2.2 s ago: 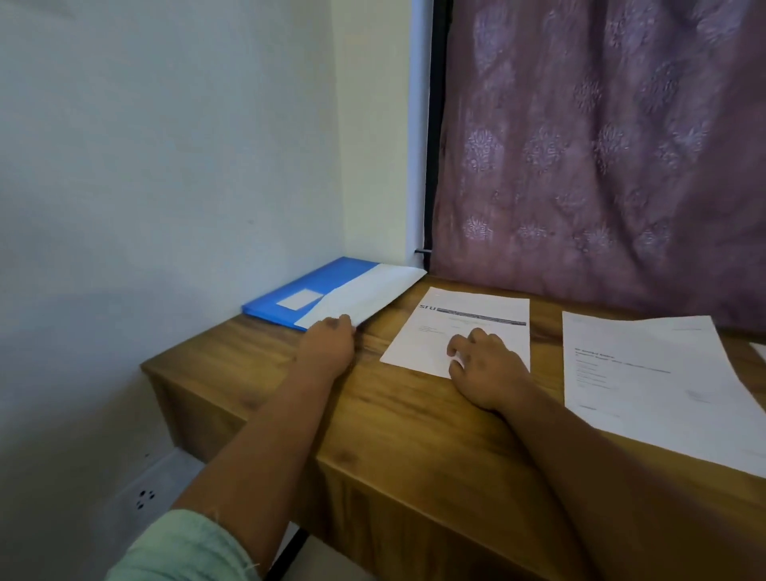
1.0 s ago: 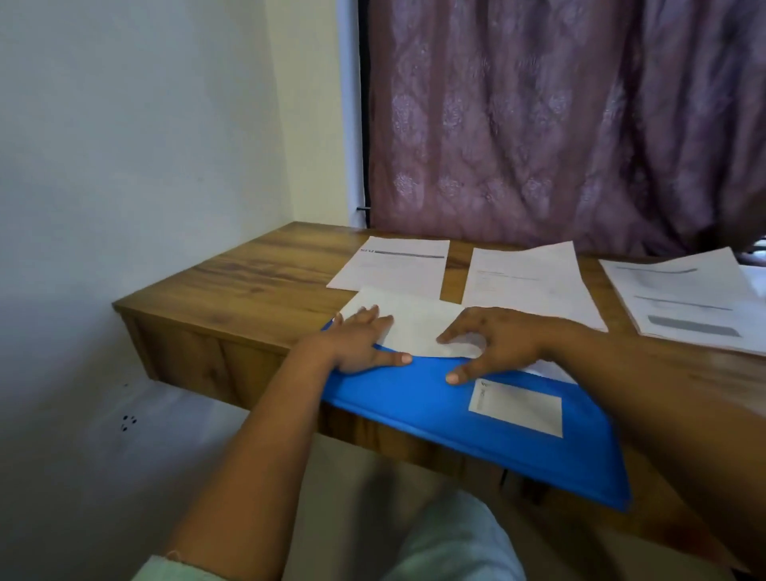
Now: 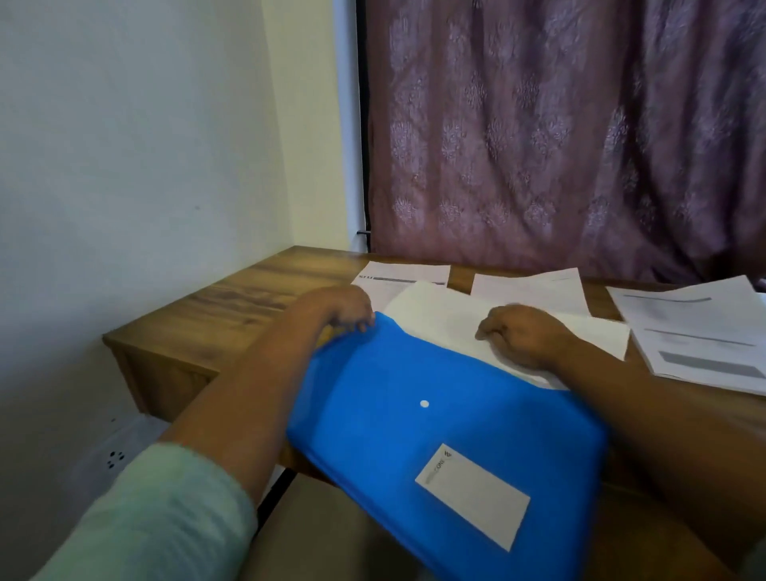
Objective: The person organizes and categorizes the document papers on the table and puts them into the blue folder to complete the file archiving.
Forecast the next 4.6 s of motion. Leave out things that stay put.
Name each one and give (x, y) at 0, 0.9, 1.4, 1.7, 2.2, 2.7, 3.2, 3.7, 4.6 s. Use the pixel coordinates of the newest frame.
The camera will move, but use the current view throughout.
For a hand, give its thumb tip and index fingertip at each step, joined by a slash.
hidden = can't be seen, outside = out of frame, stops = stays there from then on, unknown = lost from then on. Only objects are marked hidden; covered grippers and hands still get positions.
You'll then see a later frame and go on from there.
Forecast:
blue folder with white flap: (443, 413) (446, 414) (444, 407) (439, 403) (426, 420) (406, 404) (345, 338) (334, 336) (319, 336)
papers with sru letterhead: (397, 278) (408, 282) (389, 270) (364, 202) (481, 325) (501, 309) (484, 357) (489, 350) (394, 317)
left hand: (369, 319)/(364, 323) (374, 316)/(358, 312) (346, 274)/(338, 271) (312, 218)/(312, 214) (413, 321)/(381, 345) (421, 486)/(397, 374) (426, 361)/(388, 356) (398, 339)/(385, 335) (376, 309)/(376, 305)
right hand: (484, 328)/(473, 330) (474, 353)/(470, 333) (476, 353)/(474, 333) (473, 322)/(479, 311) (527, 333)/(526, 338) (556, 348)/(546, 335) (535, 366)/(538, 357) (550, 347)/(556, 335) (385, 336)/(405, 321)

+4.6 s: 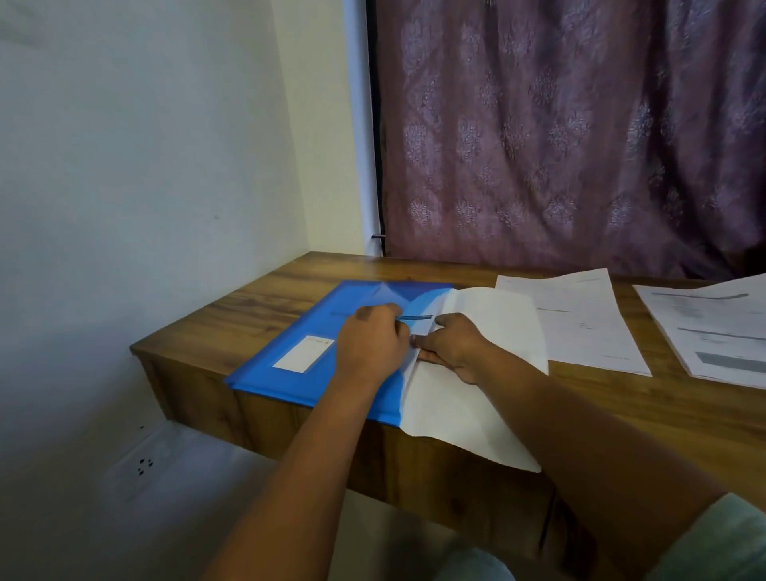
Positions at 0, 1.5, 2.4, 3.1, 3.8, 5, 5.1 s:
blue folder with white flap: (341, 341) (367, 340) (367, 340) (349, 341) (333, 341) stops
papers with plain text: (577, 319) (578, 318) (634, 211) (525, 313) (500, 328) (483, 310) (481, 314)
left hand: (397, 314)/(397, 309) (558, 342)/(539, 329) (540, 225)/(533, 229) (428, 344)/(388, 329) (378, 308)/(376, 324) (387, 314)/(386, 328) (388, 311)/(387, 329)
right hand: (406, 340)/(426, 324) (570, 341)/(601, 311) (649, 244)/(667, 233) (551, 330)/(552, 329) (531, 331)/(534, 328) (511, 318)/(516, 318) (500, 316)/(516, 313)

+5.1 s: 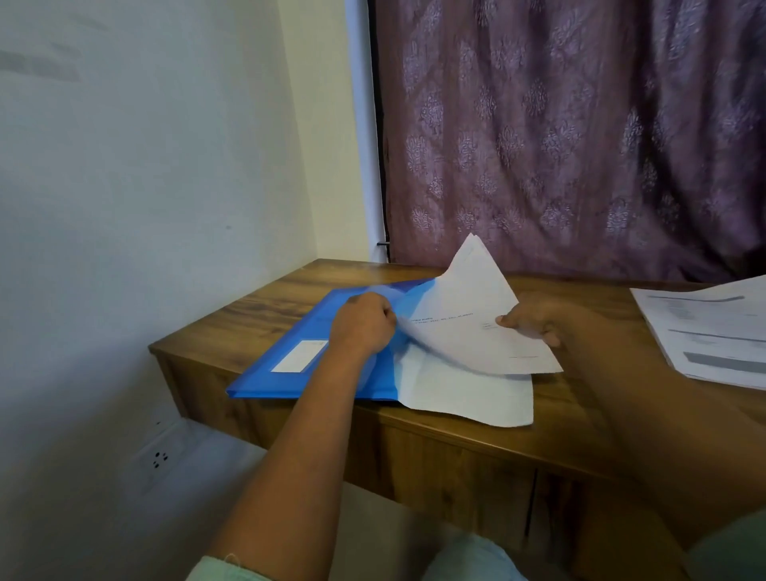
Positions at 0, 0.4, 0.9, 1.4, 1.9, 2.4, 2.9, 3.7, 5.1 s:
blue folder with white flap: (329, 341) (348, 347) (386, 357) (395, 359) (395, 360) (387, 355) (407, 351) (407, 351) (374, 350)
papers with plain text: (467, 314) (445, 333) (449, 314) hidden hidden hidden hidden hidden hidden
papers with gray bars: (712, 332) (712, 332) (712, 332) (712, 332) (712, 332) (712, 332) outside outside (540, 369)
left hand: (383, 312)/(381, 329) (405, 310)/(401, 323) (316, 338)/(310, 347) (319, 343)/(312, 330) (319, 344)/(315, 331) (473, 309)/(475, 302) (679, 341)/(650, 331) (676, 250)/(669, 241) (436, 329)/(423, 352)
right hand: (490, 318)/(508, 315) (451, 324)/(449, 329) (436, 344)/(422, 337) (437, 345)/(424, 332) (432, 348)/(429, 330) (600, 312)/(602, 313) (751, 369)/outside outside (584, 368)/(595, 364)

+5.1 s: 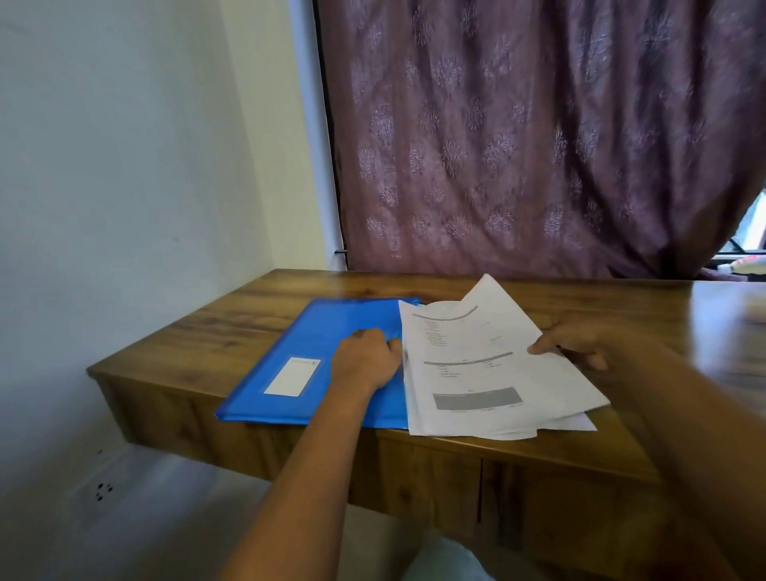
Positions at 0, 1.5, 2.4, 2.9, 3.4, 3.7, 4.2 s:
blue folder with white flap: (329, 357) (337, 358) (384, 365) (382, 366) (424, 355) (478, 362) (490, 370)
papers with gray bars: (479, 363) (458, 352) (399, 355) hidden hidden hidden hidden
left hand: (388, 333)/(376, 356) (399, 336)/(411, 334) (312, 351)/(308, 350) (313, 352)/(311, 335) (374, 353)/(375, 344) (458, 365)/(441, 353) (480, 368)/(450, 342)
right hand: (524, 360)/(534, 356) (488, 333)/(486, 330) (438, 340)/(438, 325) (444, 332)/(460, 317) (503, 320)/(541, 282) (463, 305)/(463, 284) (483, 335)/(483, 337)

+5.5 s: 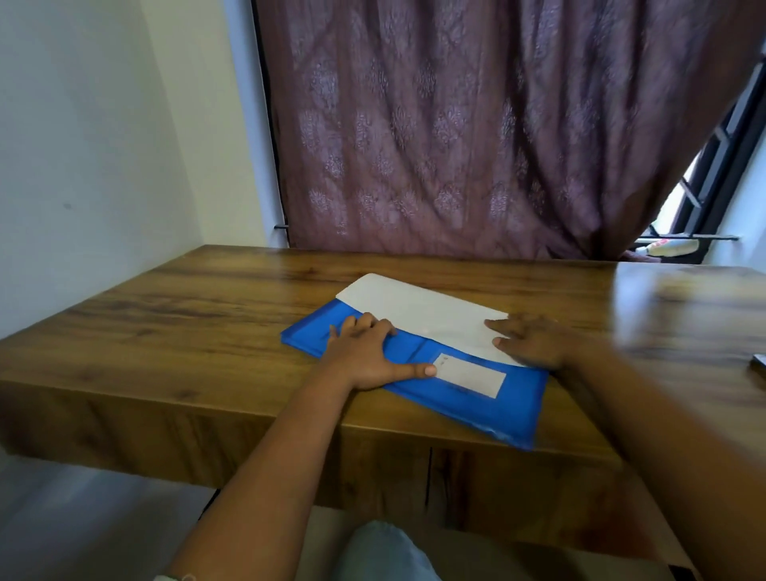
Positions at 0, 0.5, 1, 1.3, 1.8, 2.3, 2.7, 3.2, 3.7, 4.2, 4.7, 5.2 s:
blue folder with white flap: (419, 344) (270, 317) (159, 267) (149, 256) (154, 250) (151, 248) (352, 236) stops
stapler: (759, 364) (759, 364) (759, 364) (759, 364) (759, 364) (759, 364) (759, 364) (759, 364) (749, 318) (715, 292) (712, 294) (708, 294)
left hand: (434, 368)/(399, 334) (305, 344)/(278, 335) (201, 306)/(171, 308) (183, 299)/(156, 289) (180, 291)/(144, 284) (185, 296)/(143, 284) (206, 285)/(188, 276) (524, 329)/(507, 305) (585, 345)/(543, 316) (568, 337)/(529, 311) stops
right hand: (490, 338)/(487, 321) (335, 356)/(331, 331) (215, 326)/(232, 305) (204, 308)/(216, 290) (201, 306)/(222, 287) (203, 303)/(220, 285) (288, 289)/(283, 290) (641, 341)/(651, 318) (713, 329)/(713, 313) (674, 307)/(691, 287) (692, 316)/(698, 304) (688, 315)/(699, 303)

